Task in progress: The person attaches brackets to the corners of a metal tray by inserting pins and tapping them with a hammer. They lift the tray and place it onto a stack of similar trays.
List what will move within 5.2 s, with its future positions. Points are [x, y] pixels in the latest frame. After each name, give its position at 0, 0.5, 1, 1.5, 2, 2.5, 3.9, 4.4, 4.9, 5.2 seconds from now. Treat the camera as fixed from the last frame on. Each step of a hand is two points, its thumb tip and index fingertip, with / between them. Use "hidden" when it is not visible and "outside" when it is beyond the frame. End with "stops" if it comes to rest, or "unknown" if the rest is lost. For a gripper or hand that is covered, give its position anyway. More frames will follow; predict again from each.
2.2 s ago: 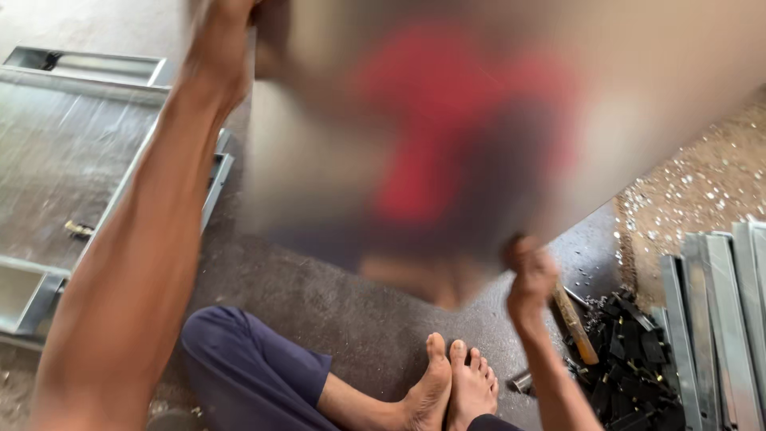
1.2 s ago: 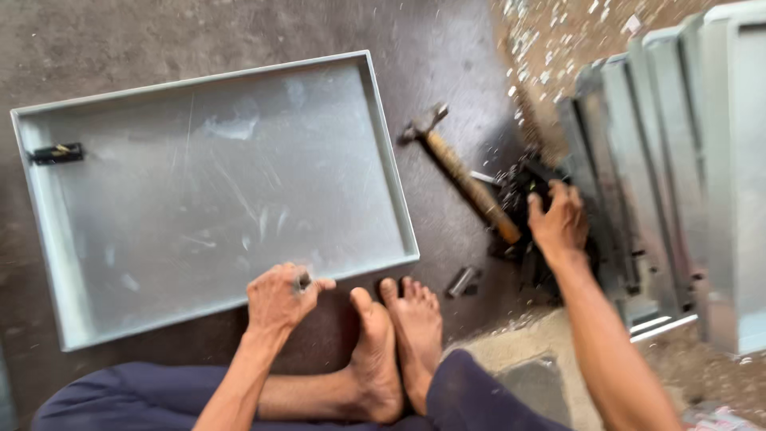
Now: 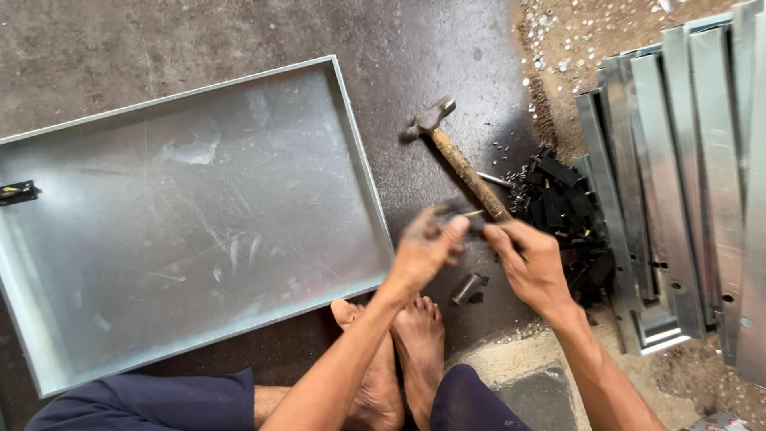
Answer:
wooden-handled hammer: [464, 171] [464, 171] [464, 171] [464, 171] [464, 171] [468, 165] [575, 100] [507, 147] [439, 106] [440, 95]
black latch bracket with brass pin: [467, 219] [305, 174] [316, 85] [326, 74] [335, 63] [338, 69] [348, 61] stops
thin steel punch: [494, 181] [494, 181] [494, 181] [494, 181] [494, 181] [494, 181] [502, 174] [352, 41] [360, 55] [367, 65]
left hand: [453, 224]/[448, 210] [302, 194]/[290, 166] [310, 99]/[311, 79] [319, 90]/[327, 83] [333, 87]/[325, 74] [338, 89]/[332, 80] [461, 171]/[479, 153] [349, 42]/[348, 28] [346, 58]/[354, 36] [346, 60]/[354, 41]
right hand: [504, 225]/[499, 224] [503, 131]/[511, 131] [412, 79]/[410, 77] [357, 61]/[347, 35] [354, 85]/[367, 88] [462, 175]/[480, 157] [545, 136]/[533, 167] [504, 172]/[499, 201] [482, 122]/[500, 123] [453, 121]/[466, 147]

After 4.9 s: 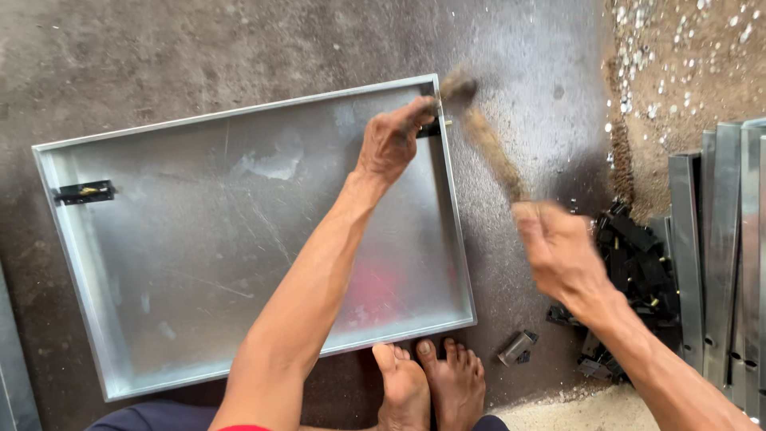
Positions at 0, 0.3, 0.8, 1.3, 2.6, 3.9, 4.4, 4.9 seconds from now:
wooden-handled hammer: [500, 162] [511, 160] [568, 249] [549, 261] [542, 218] [529, 224] [527, 218] [498, 156]
thin steel punch: [429, 105] [435, 117] [503, 191] [572, 266] stops
short thick steel cylinder: [516, 347] [516, 347] [492, 280] [460, 187] outside [445, 111] [432, 98] [432, 94]
left hand: [418, 114]/[432, 95] [419, 117]/[433, 101] [526, 347]/[508, 320] [490, 214]/[484, 190] outside [438, 116]/[447, 96] [429, 107]/[435, 87] [429, 102]/[434, 88]
right hand: [558, 204]/[580, 211] [536, 211]/[540, 231] [575, 289]/[578, 309] [559, 299]/[561, 321] [539, 268]/[529, 281] [533, 271]/[524, 292] [530, 262]/[526, 281] [514, 206]/[515, 237]

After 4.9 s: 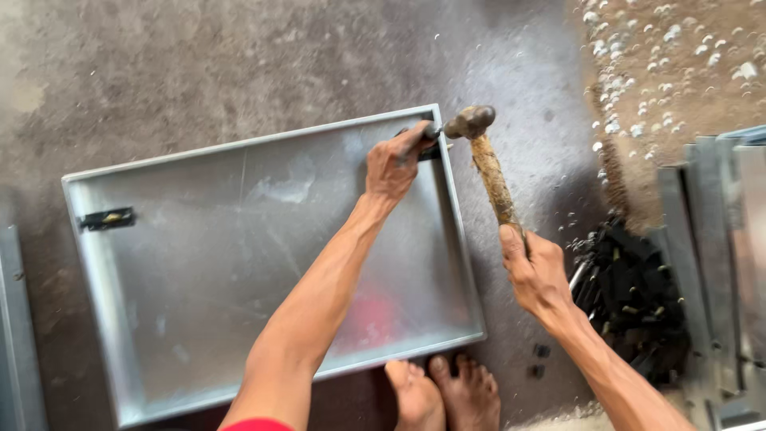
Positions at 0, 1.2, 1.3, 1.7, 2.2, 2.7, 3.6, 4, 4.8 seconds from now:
shallow metal tray: [278, 263] [278, 263] [272, 270] [276, 267] [269, 214] [308, 249] [297, 274] stops
wooden-handled hammer: [494, 186] [557, 329] [557, 329] [557, 329] [557, 329] [557, 329] [455, 222] [470, 215] [452, 220]
black latch bracket with brass pin: [429, 151] [421, 161] [418, 164] [417, 180] [422, 179] [426, 172] [416, 164] stops
short thick steel cylinder: [430, 132] [580, 190] stops
left hand: [427, 139]/[431, 126] [404, 167]/[399, 153] [400, 180]/[397, 161] [372, 379]/[356, 367] [321, 311]/[273, 315] [400, 367]/[371, 371] [417, 168]/[387, 138] [418, 167]/[390, 135] [417, 168]/[387, 122]
right hand: [512, 232]/[516, 263] [569, 227]/[575, 222] [567, 230]/[573, 226] [576, 222]/[578, 222] [446, 211]/[456, 197] [535, 309]/[562, 289] [492, 277]/[496, 295] [503, 279]/[508, 305] [490, 267]/[495, 295]

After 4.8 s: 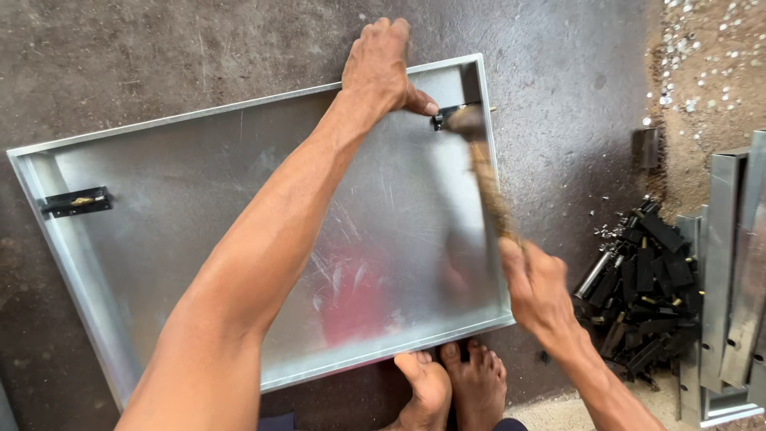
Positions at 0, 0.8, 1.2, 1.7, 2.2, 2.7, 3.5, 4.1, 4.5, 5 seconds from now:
shallow metal tray: [281, 227] [281, 227] [275, 249] [315, 232] outside outside hidden hidden hidden hidden
shallow metal tray: hidden hidden hidden hidden hidden hidden outside outside outside [189, 318]
wooden-handled hammer: [491, 192] [504, 177] [556, 213] [481, 261] stops
black latch bracket with brass pin: [452, 117] [452, 117] [440, 127] [416, 202] hidden hidden hidden hidden hidden hidden
left hand: [435, 111]/[401, 46] [429, 101]/[394, 24] [443, 114]/[410, 78] [330, 371]/[343, 370] outside outside outside [641, 423]/[626, 320] [220, 424]/[161, 304] [276, 311]/[269, 287]
right hand: [518, 242]/[515, 268] [538, 238]/[524, 247] [564, 255]/[576, 264] [424, 352]/[429, 324] [322, 307]/[321, 296] outside [422, 337]/[431, 291] [657, 382]/[665, 319] outside/[520, 423] [380, 330]/[365, 322]

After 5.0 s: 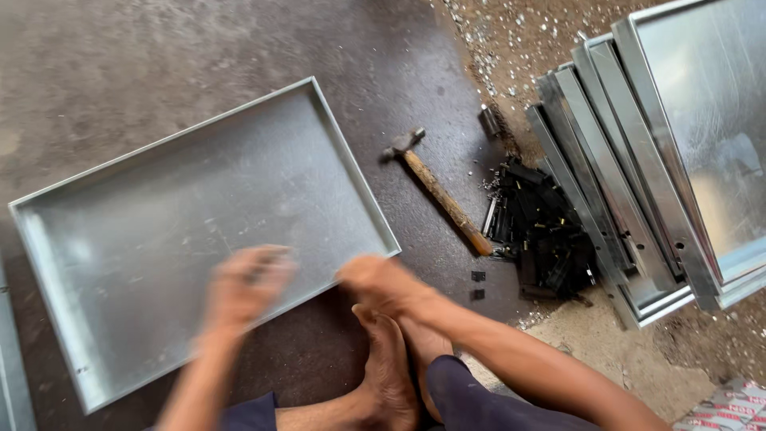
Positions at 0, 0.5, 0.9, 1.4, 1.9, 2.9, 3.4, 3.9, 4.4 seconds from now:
shallow metal tray: [203, 233] [185, 227] stops
wooden-handled hammer: [437, 194] [437, 194] [437, 194] [437, 194] [437, 194] [437, 194] [429, 237] [407, 255] [518, 236]
black latch bracket with brass pin: hidden hidden [318, 220] [311, 231] [325, 230] [347, 222] [350, 229] [349, 233] [342, 221]
left hand: [275, 273]/[268, 256] [353, 268]/[349, 256] [332, 231]/[328, 207] [314, 245]/[313, 223] [333, 247]/[335, 240] [355, 239]/[350, 229] [355, 237]/[351, 237] [358, 240]/[352, 239] [436, 242]/[437, 234]
right hand: [363, 283]/[347, 274] [536, 184]/[540, 169] [480, 194]/[486, 180] [474, 198]/[479, 195] [362, 230]/[356, 210] [412, 231]/[431, 211] [442, 277]/[447, 292] [422, 288]/[435, 301] [518, 286]/[515, 309]

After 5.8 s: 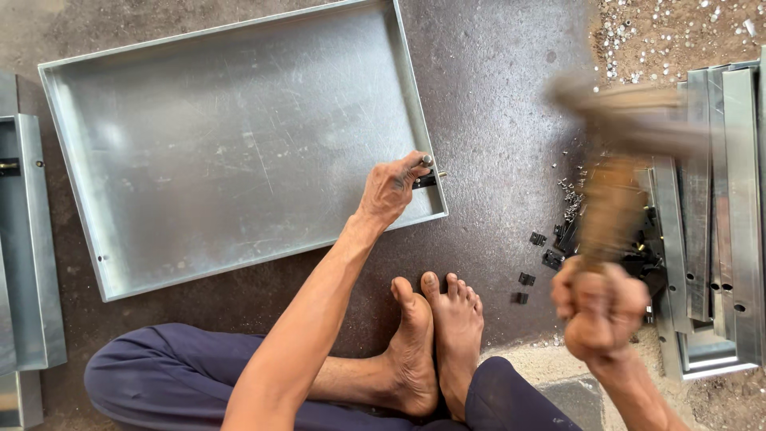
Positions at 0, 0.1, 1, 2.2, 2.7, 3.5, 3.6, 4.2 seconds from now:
shallow metal tray: [245, 150] [245, 150] [245, 150] [245, 150] [245, 150] [245, 150] [256, 153] [260, 145]
wooden-handled hammer: [610, 204] [677, 226] [529, 243] [718, 260] [707, 271] [545, 263] stops
black latch bracket with brass pin: [425, 181] [425, 181] [425, 181] [425, 181] [425, 181] [434, 179] [431, 181] [453, 146]
thin steel punch: [426, 163] [429, 164] [549, 252] stops
short thick steel cylinder: [592, 108] [592, 108] [592, 108] [431, 170] [429, 154] [513, 275] [513, 275] hidden
left hand: [425, 170]/[429, 157] [425, 171]/[430, 157] [558, 107]/[529, 113] [424, 172]/[433, 156] [420, 162]/[432, 147] [427, 233]/[401, 182] [425, 238]/[399, 182] [414, 208]/[394, 203]
right hand: [588, 285]/[560, 293] [582, 290]/[563, 291] [541, 292]/[539, 310] [604, 284]/[575, 284] [572, 259]/[548, 266] [573, 187]/[582, 176] [568, 187]/[575, 181] [461, 204]/[463, 196]

